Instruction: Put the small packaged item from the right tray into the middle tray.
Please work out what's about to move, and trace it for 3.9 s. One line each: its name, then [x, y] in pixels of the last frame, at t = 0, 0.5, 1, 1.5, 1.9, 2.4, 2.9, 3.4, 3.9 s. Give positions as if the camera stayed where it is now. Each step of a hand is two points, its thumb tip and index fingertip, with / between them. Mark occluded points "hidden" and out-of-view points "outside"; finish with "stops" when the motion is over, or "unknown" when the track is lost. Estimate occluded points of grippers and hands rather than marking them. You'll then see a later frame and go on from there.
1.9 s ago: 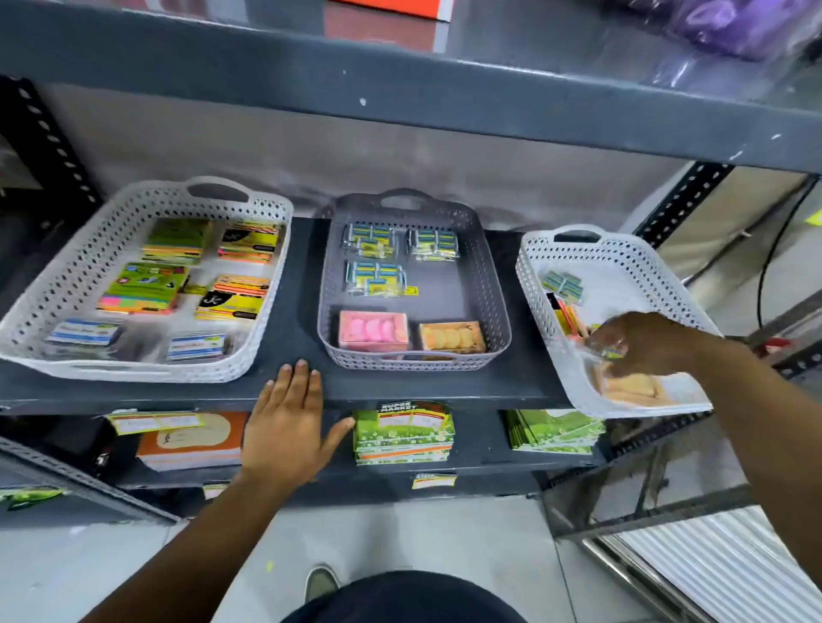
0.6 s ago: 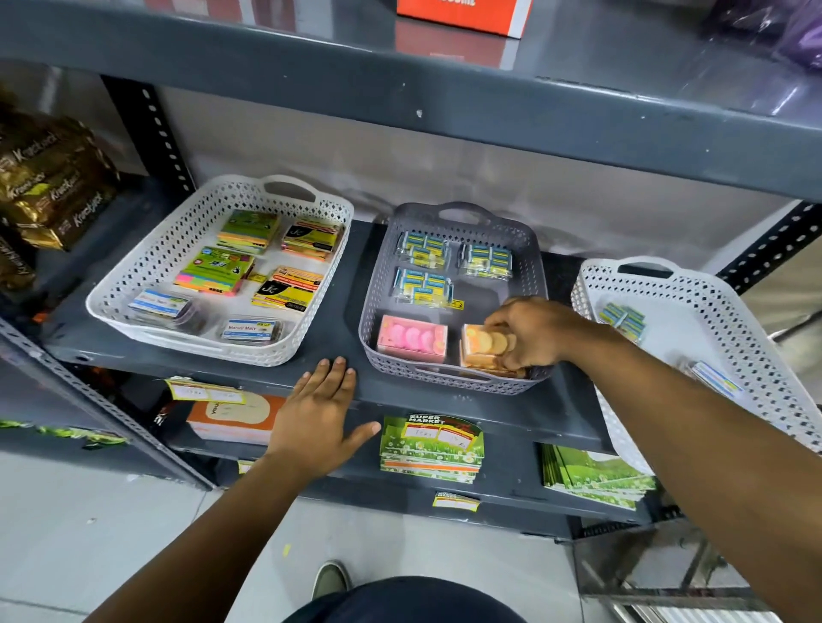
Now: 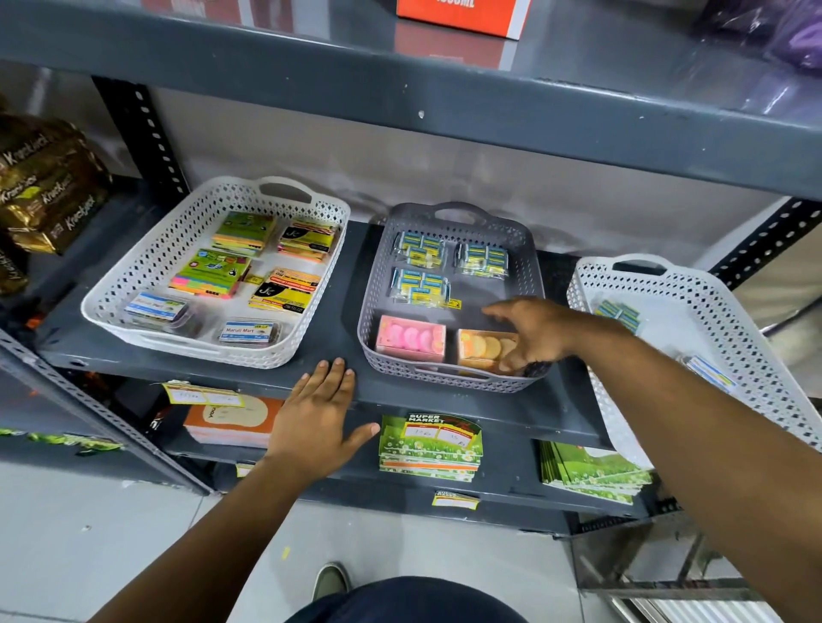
small blue-green pack: [667, 393] [667, 393] [665, 389] [677, 337] [490, 282] [483, 302] stops
small blue-green pack: [618, 315] [618, 315] [618, 315] [618, 315] [618, 315] [618, 315] [618, 315] [612, 313] [640, 277]
right hand: [507, 364]/[490, 306] [667, 396]/[671, 345] [667, 426]/[672, 393] [682, 374]/[685, 332] [505, 305]/[494, 264] [495, 319]/[486, 285] [592, 275]/[603, 247] [608, 330]/[618, 322] [623, 291]/[642, 259]

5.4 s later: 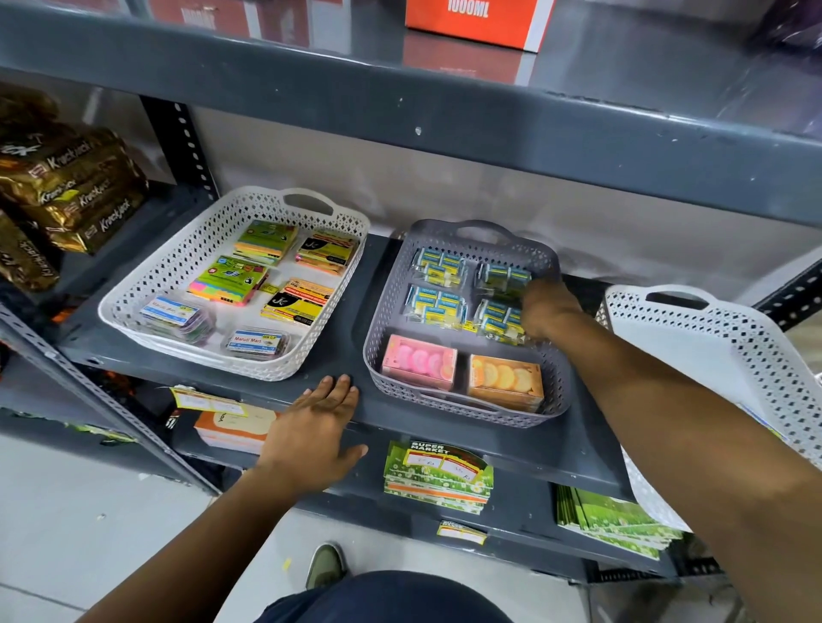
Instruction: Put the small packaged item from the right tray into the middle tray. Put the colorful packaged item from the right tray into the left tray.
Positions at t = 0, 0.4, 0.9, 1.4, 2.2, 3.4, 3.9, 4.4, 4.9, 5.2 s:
colorful JK sticky note pack: [645, 390] [645, 390] [645, 390] [645, 390] [640, 387] [703, 346] [608, 263] [480, 242] [340, 232] [298, 275]
left hand: [361, 453]/[348, 398] [362, 449]/[349, 393] [361, 453]/[347, 398] [359, 452]/[344, 400] [367, 444]/[352, 388] [361, 453]/[346, 399] [361, 458]/[343, 404] [360, 458]/[349, 395] [362, 440]/[356, 375] [357, 442]/[355, 377]
right hand: [529, 322]/[530, 311] [512, 351]/[501, 295] [527, 354]/[510, 318] [578, 319]/[585, 261] [648, 429]/[647, 358] [712, 351]/[731, 320] [622, 272]/[636, 235] [489, 239]/[475, 225] [351, 217]/[347, 213] [303, 260]/[304, 256]

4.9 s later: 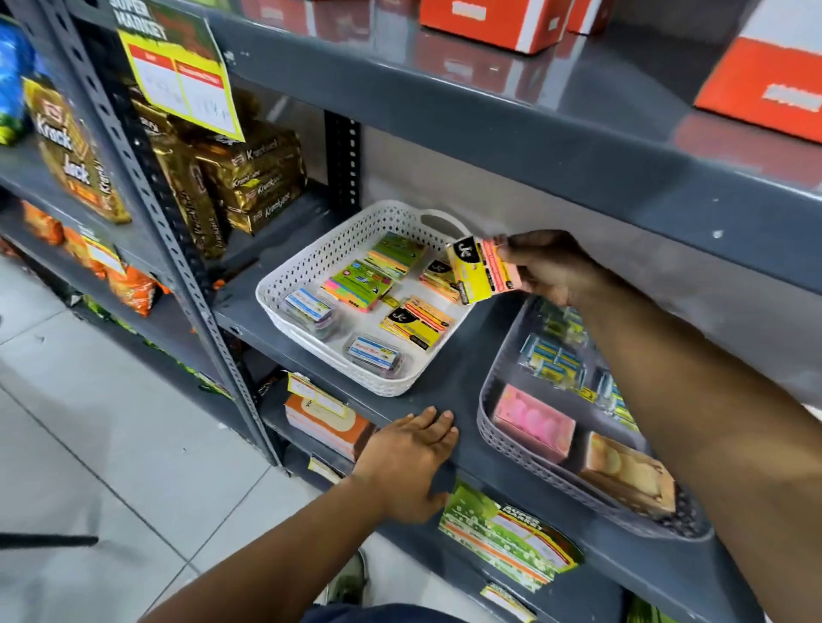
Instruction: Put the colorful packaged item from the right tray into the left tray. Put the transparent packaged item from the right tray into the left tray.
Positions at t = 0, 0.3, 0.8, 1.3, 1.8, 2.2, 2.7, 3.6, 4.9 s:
colorful JK sticky note pack: [483, 268] [424, 297] [417, 322] stops
clear plastic box with blue-white label: hidden hidden hidden hidden hidden hidden outside outside [378, 340]
left hand: [455, 485]/[463, 415] [449, 485]/[460, 416] [449, 485]/[460, 415] [450, 485]/[461, 416] [450, 485]/[459, 415] [447, 495]/[445, 432] [467, 494]/[442, 432] [451, 501]/[442, 440] [453, 493]/[462, 418]
right hand: [497, 255]/[494, 250] [433, 283]/[433, 279] [425, 288]/[426, 296] [420, 352]/[432, 312] [453, 308]/[465, 251] [730, 379]/[763, 338] outside outside [389, 371]/[380, 319]

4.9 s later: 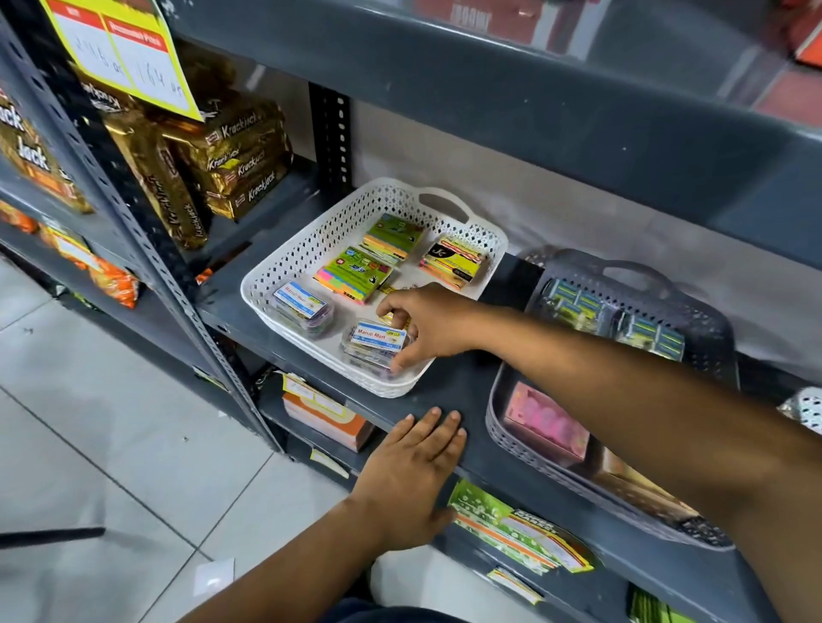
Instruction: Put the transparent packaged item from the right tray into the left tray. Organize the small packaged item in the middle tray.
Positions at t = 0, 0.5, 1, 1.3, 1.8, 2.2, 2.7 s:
orange box of round pieces: [642, 482] [642, 482] [642, 482] [642, 482] [643, 464] stops
left hand: [462, 500]/[470, 420] [463, 501]/[470, 421] [464, 504]/[468, 420] [460, 517]/[458, 436] stops
right hand: [390, 373]/[378, 314] [386, 379]/[379, 312] [524, 313]/[517, 260] [578, 463]/[558, 383] [628, 492]/[622, 454] [653, 427]/[646, 362] [560, 389]/[569, 340]

